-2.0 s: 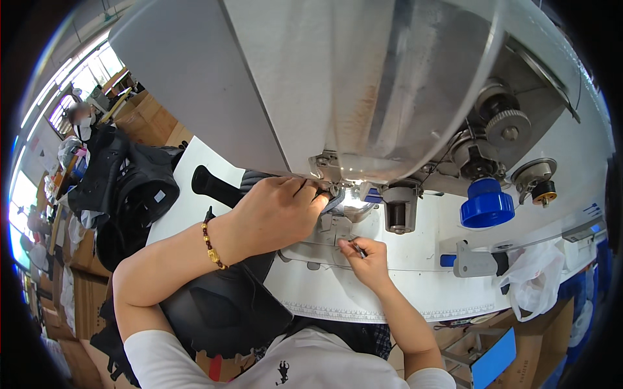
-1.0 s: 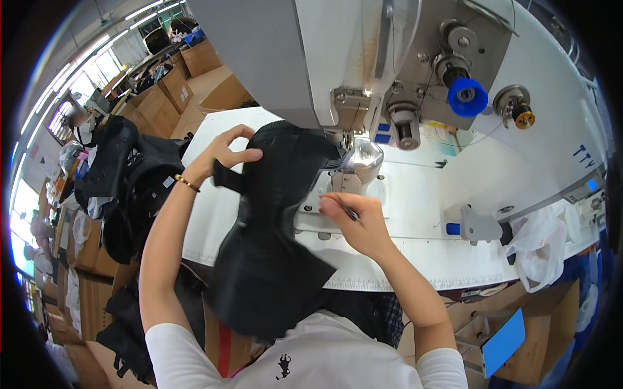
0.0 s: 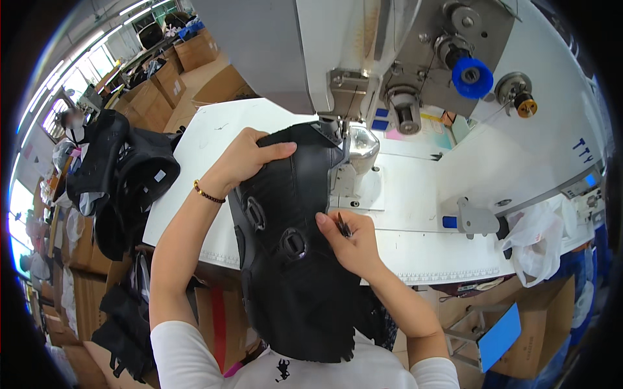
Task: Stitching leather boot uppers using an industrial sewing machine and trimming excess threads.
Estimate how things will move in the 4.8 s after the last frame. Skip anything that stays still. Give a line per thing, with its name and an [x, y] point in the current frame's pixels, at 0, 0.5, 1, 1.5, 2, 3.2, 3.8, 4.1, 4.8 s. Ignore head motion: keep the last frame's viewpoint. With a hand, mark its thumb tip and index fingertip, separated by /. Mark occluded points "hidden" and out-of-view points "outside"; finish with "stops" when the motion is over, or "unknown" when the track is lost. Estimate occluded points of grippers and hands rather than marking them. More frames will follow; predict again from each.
black leather boot upper: [292, 238] [297, 233] [312, 233] [339, 236] [350, 230] [343, 233] [347, 227] [348, 226] [336, 226]
metal thread snips: [344, 227] [346, 218] [355, 209] [377, 194] [389, 193] [376, 187] [381, 195] [383, 187] [381, 184]
left hand: [294, 147]/[282, 159] [296, 139]/[285, 152] [297, 135]/[292, 149] [301, 154]/[305, 162] [309, 199]/[319, 187] [313, 160]/[329, 166] [320, 181]/[324, 177] [322, 174]/[324, 170] [322, 162]/[323, 154]
right hand: [322, 217]/[335, 238] [324, 207]/[331, 226] [333, 199]/[347, 220] [357, 190]/[367, 205] [384, 201]/[390, 197] [354, 192]/[383, 197] [359, 192]/[381, 199] [362, 188]/[377, 193] [354, 179]/[369, 190]

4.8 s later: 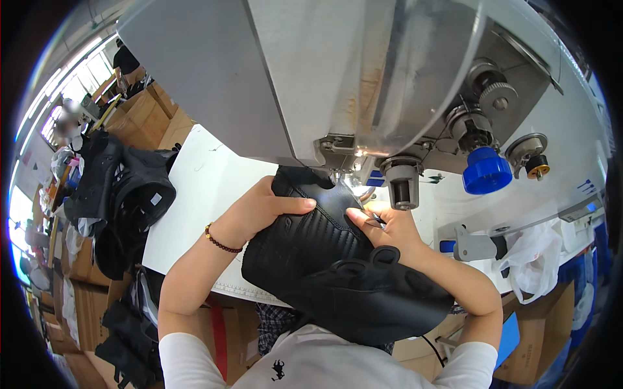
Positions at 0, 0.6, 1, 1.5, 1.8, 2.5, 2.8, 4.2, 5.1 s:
black leather boot upper: [331, 265] [311, 260] [308, 255] [299, 254] [299, 255] [301, 253] [303, 250] [297, 255] [292, 245]
metal thread snips: [377, 219] [362, 221] [357, 220] [359, 227] [358, 233] [362, 211] [358, 227] [369, 215] [368, 226]
left hand: [315, 203]/[317, 191] [307, 190]/[315, 169] [267, 170]/[258, 141] [285, 267]/[272, 219] [283, 264]/[273, 217] [281, 242]/[271, 188] [284, 239]/[272, 190] [272, 200]/[270, 149] [277, 182]/[288, 160]
right hand: [349, 216]/[365, 225] [342, 213]/[357, 231] [340, 207]/[351, 230] [326, 229]/[340, 249] [329, 229]/[340, 250] [333, 205]/[340, 228] [332, 219]/[344, 238] [337, 202]/[338, 208] [341, 215]/[352, 241]

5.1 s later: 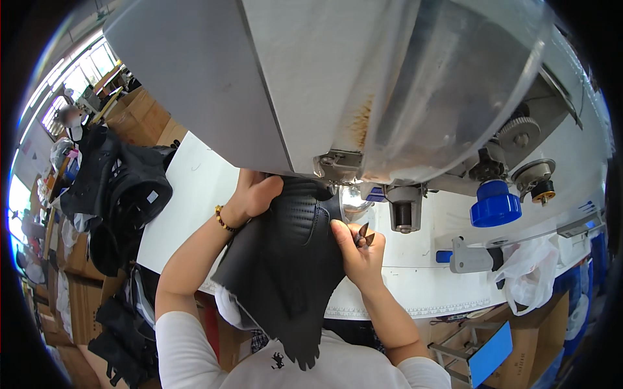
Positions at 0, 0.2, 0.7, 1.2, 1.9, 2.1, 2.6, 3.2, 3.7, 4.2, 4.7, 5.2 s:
black leather boot upper: [285, 253] [273, 249] [267, 236] [266, 226] [263, 214] [260, 207] [260, 197] [259, 197] [203, 205] [209, 262] [204, 269] [193, 272]
metal thread snips: [363, 236] [352, 234] [351, 232] [353, 232] [345, 231] [337, 234] [331, 223] [344, 226] [374, 255] [316, 262] [271, 271] [264, 272]
left hand: [272, 188]/[283, 165] [273, 169]/[279, 173] [285, 138]/[292, 131] [211, 126]/[220, 111] [260, 249]/[255, 238] [247, 225]/[242, 216] [249, 204]/[245, 196] [253, 212]/[249, 206] [152, 255]/[143, 240] [157, 292]/[168, 275] [168, 294]/[184, 283] [211, 288]/[218, 272]
right hand: [336, 224]/[347, 251] [329, 218]/[340, 246] [328, 219]/[339, 246] [328, 219]/[333, 243] [325, 216]/[327, 250] [316, 224]/[317, 249] [312, 212]/[312, 241] [323, 214]/[318, 237] [346, 239]/[345, 241] [291, 256]/[290, 240] [257, 268]/[260, 278] [245, 269]/[254, 282]

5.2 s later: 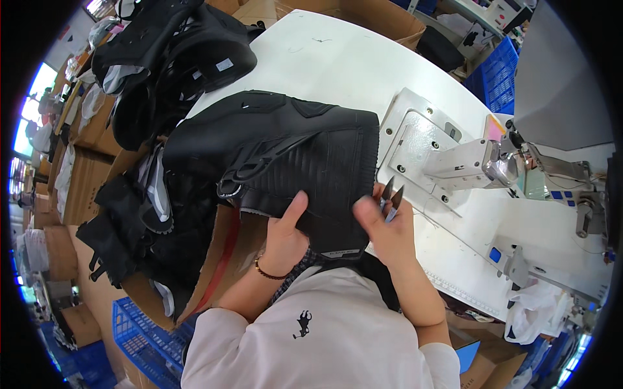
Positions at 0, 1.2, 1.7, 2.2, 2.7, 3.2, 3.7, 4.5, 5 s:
black leather boot upper: [282, 165] [295, 163] [293, 162] [292, 162] [302, 153] [313, 146] [309, 146] [319, 164] [344, 101]
metal thread snips: [390, 199] [400, 186] [398, 179] [391, 176] [410, 195] [425, 214] [424, 213] [417, 206] [452, 191]
left hand: [301, 194]/[309, 175] [308, 203]/[310, 187] [305, 210]/[303, 190] [304, 211]/[299, 189] [315, 173]/[327, 172] [326, 152]/[341, 156] [322, 156]/[333, 161] [303, 204]/[310, 170] [279, 184]/[280, 144]
right hand: [370, 187]/[366, 205] [381, 182]/[378, 192] [373, 176]/[378, 185] [368, 176]/[372, 187] [406, 180]/[380, 196] [432, 197]/[393, 200] [404, 208]/[394, 202] [435, 175]/[401, 181] [417, 181]/[405, 160]

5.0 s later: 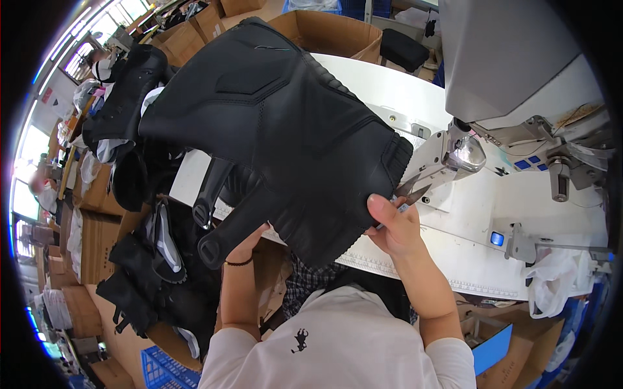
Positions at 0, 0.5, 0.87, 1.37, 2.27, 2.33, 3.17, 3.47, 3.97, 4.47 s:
black leather boot upper: [287, 141] [271, 144] [269, 145] [277, 138] [266, 144] [267, 144] [237, 184] [223, 136] [259, 158] [269, 139]
metal thread snips: [406, 194] [397, 230] [393, 239] [377, 239] [359, 252] [357, 248] [353, 216] [352, 203] [347, 200] [475, 210]
left hand: [256, 228]/[249, 192] [249, 207]/[256, 181] [242, 203]/[253, 182] [281, 212]/[274, 194] [266, 235]/[292, 180] [263, 238]/[298, 174] [287, 213]/[278, 176] [285, 223]/[228, 185] [259, 195]/[200, 191] [240, 167]/[220, 147]
right hand: [366, 197]/[353, 179] [349, 240]/[345, 219] [348, 249]/[342, 234] [335, 240]/[334, 234] [332, 232]/[327, 224] [336, 229]/[328, 222] [320, 245]/[316, 233] [323, 203]/[322, 212] [338, 177]/[337, 192] [452, 182]/[456, 181]

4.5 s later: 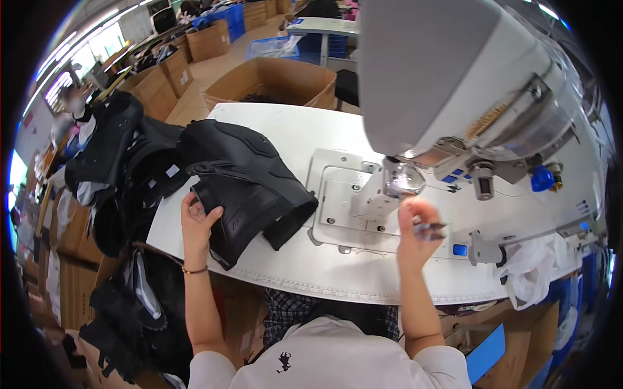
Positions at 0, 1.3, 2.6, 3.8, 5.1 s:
metal thread snips: [428, 230] [429, 203] [426, 200] hidden [468, 255]
domed chrome bobbin cover: [407, 181] [425, 193] [421, 204] stops
left hand: [220, 210]/[202, 191] [396, 257]/[410, 257] [376, 350]/[372, 346] [365, 335]/[368, 310] [380, 255]/[386, 265]
right hand: [404, 209]/[409, 208] [413, 205]/[419, 180] [434, 192]/[416, 179] [436, 190]/[416, 171] [452, 237]/[462, 222]

